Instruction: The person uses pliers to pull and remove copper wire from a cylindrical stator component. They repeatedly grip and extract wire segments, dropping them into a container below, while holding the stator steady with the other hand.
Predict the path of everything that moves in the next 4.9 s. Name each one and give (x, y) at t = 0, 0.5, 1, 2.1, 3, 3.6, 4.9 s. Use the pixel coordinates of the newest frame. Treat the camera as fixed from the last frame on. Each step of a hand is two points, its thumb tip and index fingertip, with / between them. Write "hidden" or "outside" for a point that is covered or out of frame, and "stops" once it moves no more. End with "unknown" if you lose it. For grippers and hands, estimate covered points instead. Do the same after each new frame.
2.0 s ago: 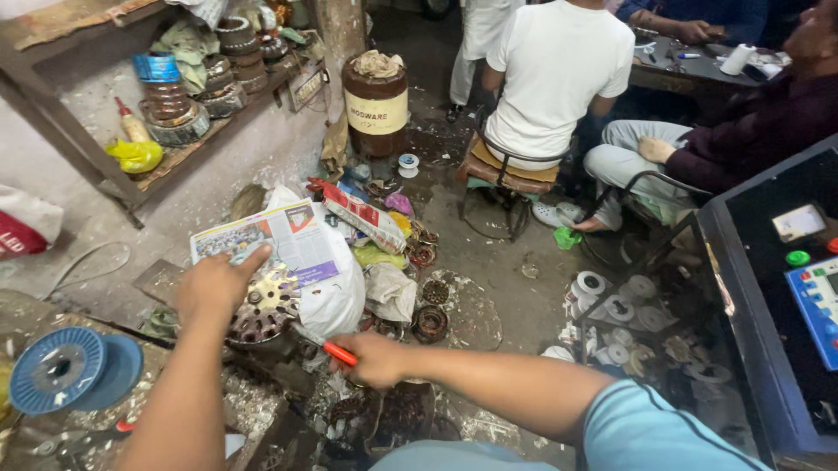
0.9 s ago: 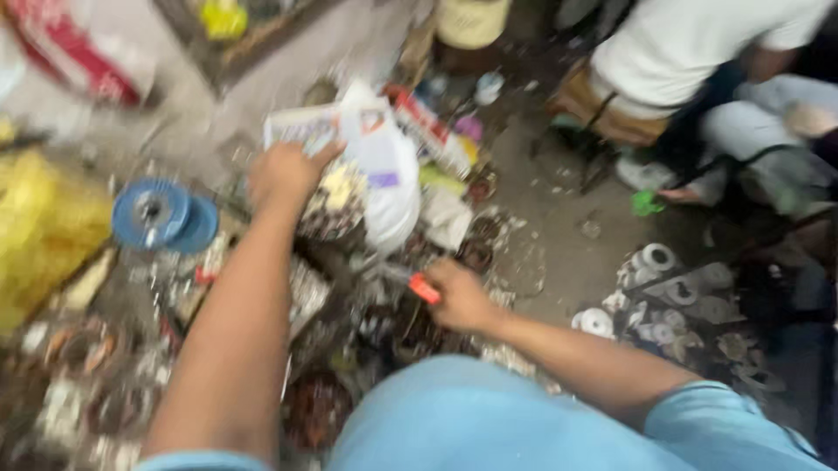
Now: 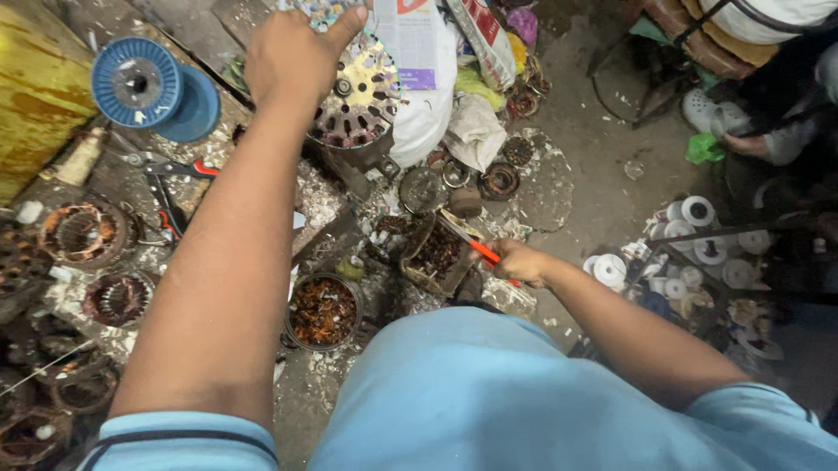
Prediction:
orange-handled long-nose pliers: (478, 246) (435, 217) (431, 200) (415, 201) (427, 188) (410, 206) (406, 183)
round slotted metal stator: (348, 92) (341, 105) (329, 96) (339, 110) (347, 102) (346, 97) (353, 101)
left hand: (364, 18)/(312, 46) (354, 31)/(326, 45) (321, 14)/(306, 45) (370, 69)/(339, 60) (381, 68)/(353, 51) stops
right hand: (497, 276)/(474, 262) (473, 261)/(425, 226) (471, 242)/(417, 206) (445, 239)/(418, 221) (463, 230)/(428, 202) (435, 255)/(408, 226) (422, 226)/(406, 213)

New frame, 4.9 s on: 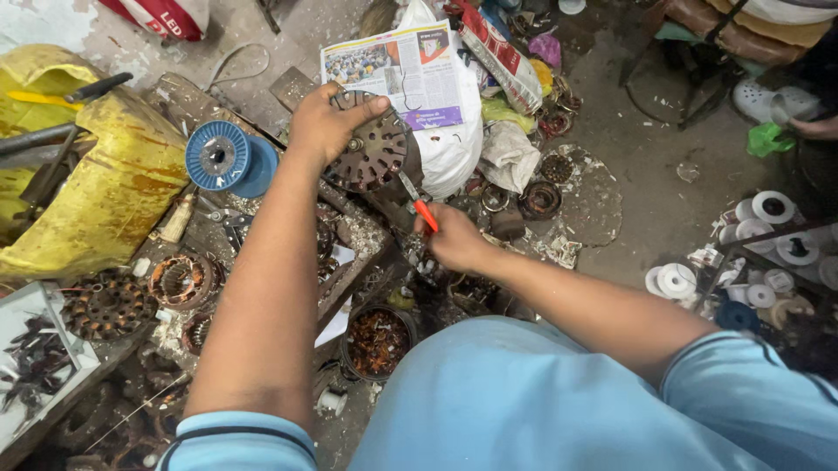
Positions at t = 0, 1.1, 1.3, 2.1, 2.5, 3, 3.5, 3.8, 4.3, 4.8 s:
orange-handled long-nose pliers: (420, 207) (429, 221) (432, 225) (444, 218) (442, 215) (436, 216) (438, 213) (430, 214) (432, 203) (431, 198)
left hand: (385, 108)/(360, 98) (391, 106)/(358, 100) (388, 107)/(354, 103) (380, 103)/(334, 89) (379, 102)/(331, 87) (373, 105)/(337, 98) (370, 106)/(338, 101) (371, 104)/(321, 86) (369, 104)/(328, 95) (379, 104)/(327, 90)
right hand: (439, 244)/(423, 233) (460, 261)/(442, 238) (458, 267)/(442, 252) (462, 261)/(441, 243) (465, 257)/(438, 238) (452, 252)/(435, 237) (456, 257)/(433, 242) (442, 251)/(434, 237) (452, 239)/(435, 225) (442, 221)/(432, 217)

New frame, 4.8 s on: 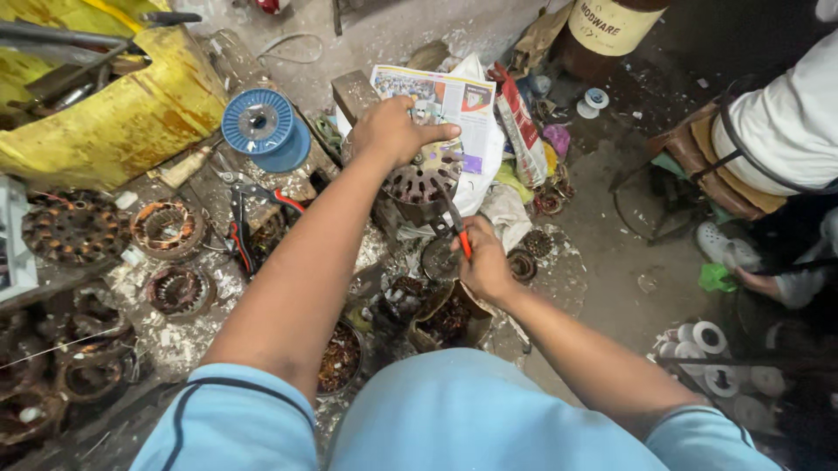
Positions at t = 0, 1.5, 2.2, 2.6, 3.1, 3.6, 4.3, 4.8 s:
orange-handled long-nose pliers: (461, 233) (449, 251) (434, 237) (448, 241) (441, 240) (491, 295) (487, 312) (459, 263)
round slotted metal stator: (419, 158) (399, 168) (406, 163) (405, 164) (413, 164) (414, 166) (407, 167) (393, 160)
left hand: (457, 135)/(407, 107) (424, 134)/(393, 130) (436, 133)/(400, 123) (434, 125)/(394, 117) (442, 130)/(402, 123) (441, 129)/(412, 123) (445, 138)/(423, 114) (421, 120)/(405, 120)
right hand: (463, 256)/(457, 249) (454, 297)/(449, 283) (440, 273)/(436, 258) (455, 275)/(446, 249) (443, 272)/(442, 258) (494, 319)/(497, 304) (502, 348)/(483, 327) (470, 303)/(447, 271)

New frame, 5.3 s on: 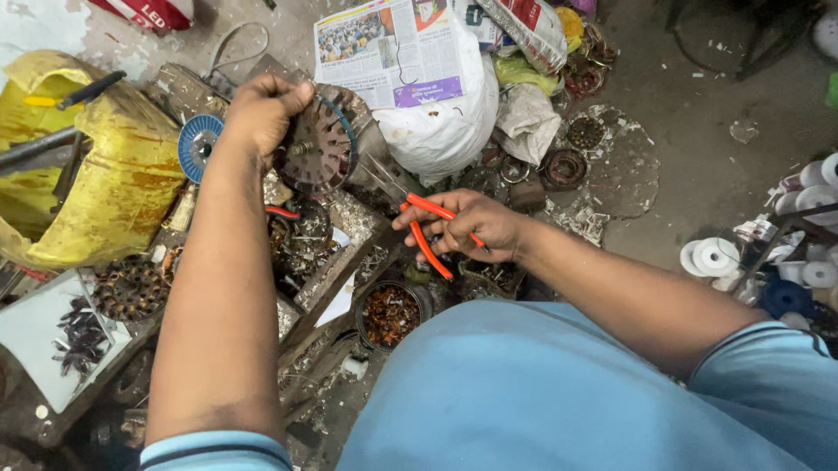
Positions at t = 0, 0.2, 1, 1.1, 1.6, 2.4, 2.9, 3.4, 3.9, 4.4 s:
orange-handled long-nose pliers: (414, 207) (412, 202) (416, 194) (409, 188) (411, 194) (415, 206) (407, 198) (405, 207) (415, 208) (407, 198)
left hand: (311, 87)/(301, 99) (309, 93)/(298, 103) (321, 99)/(306, 106) (323, 99)/(307, 106) (311, 91)/(301, 101) (300, 90)/(294, 101) (305, 90)/(298, 105) (303, 89)/(300, 103) (303, 83)/(301, 97) (306, 81)/(303, 93)
right hand: (446, 239)/(405, 219) (461, 227)/(407, 215) (465, 212)/(422, 210) (459, 207)/(418, 206) (438, 225)/(410, 214) (448, 243)/(422, 228) (443, 233)/(422, 222) (452, 239)/(422, 220) (443, 250)/(412, 235) (446, 231)/(417, 220)

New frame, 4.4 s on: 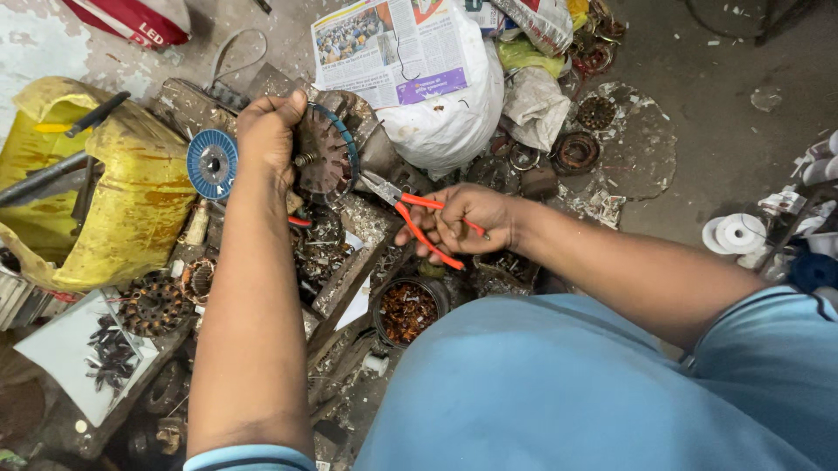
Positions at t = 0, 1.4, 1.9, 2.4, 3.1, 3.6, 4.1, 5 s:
orange-handled long-nose pliers: (407, 205) (421, 193) (409, 190) (424, 222) (413, 200) (394, 202) (420, 183) (484, 222)
round slotted metal stator: (321, 153) (337, 149) (337, 149) (336, 146) (339, 146) (333, 142) (343, 141) (353, 144)
left hand: (301, 94)/(298, 106) (345, 85)/(315, 89) (346, 84)/(314, 87) (344, 88)/(316, 93) (342, 85)/(312, 90) (337, 77)/(308, 85) (335, 74)/(303, 85) (342, 75)/(306, 80)
right hand: (447, 236)/(418, 226) (457, 227)/(423, 215) (438, 217)/(415, 209) (474, 246)/(428, 239) (437, 223)/(422, 218) (425, 230)/(391, 213) (426, 197)/(417, 171) (495, 240)/(492, 222)

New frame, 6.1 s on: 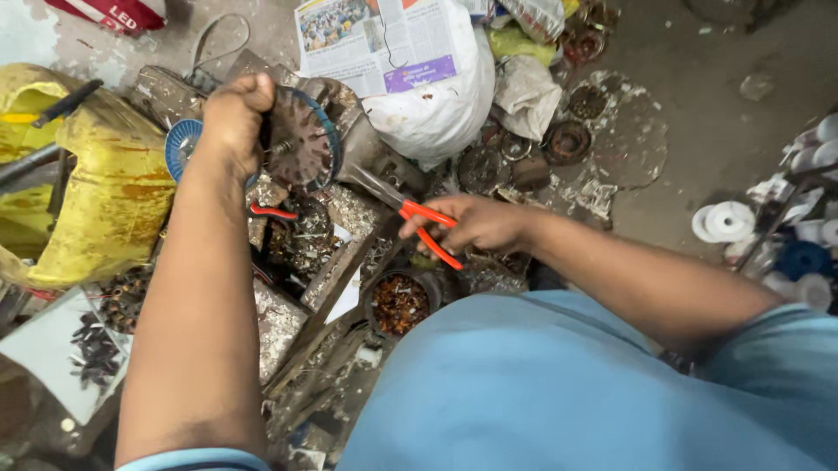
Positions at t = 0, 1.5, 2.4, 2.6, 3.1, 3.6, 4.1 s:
orange-handled long-nose pliers: (409, 211) (399, 199) (398, 195) (397, 195) (398, 192) (394, 189) (393, 177)
right hand: (449, 253)/(407, 234) (430, 243)/(405, 204) (432, 244)/(409, 194) (431, 243)/(409, 202) (437, 240)/(409, 207) (434, 236)/(405, 198) (434, 211)/(407, 205)

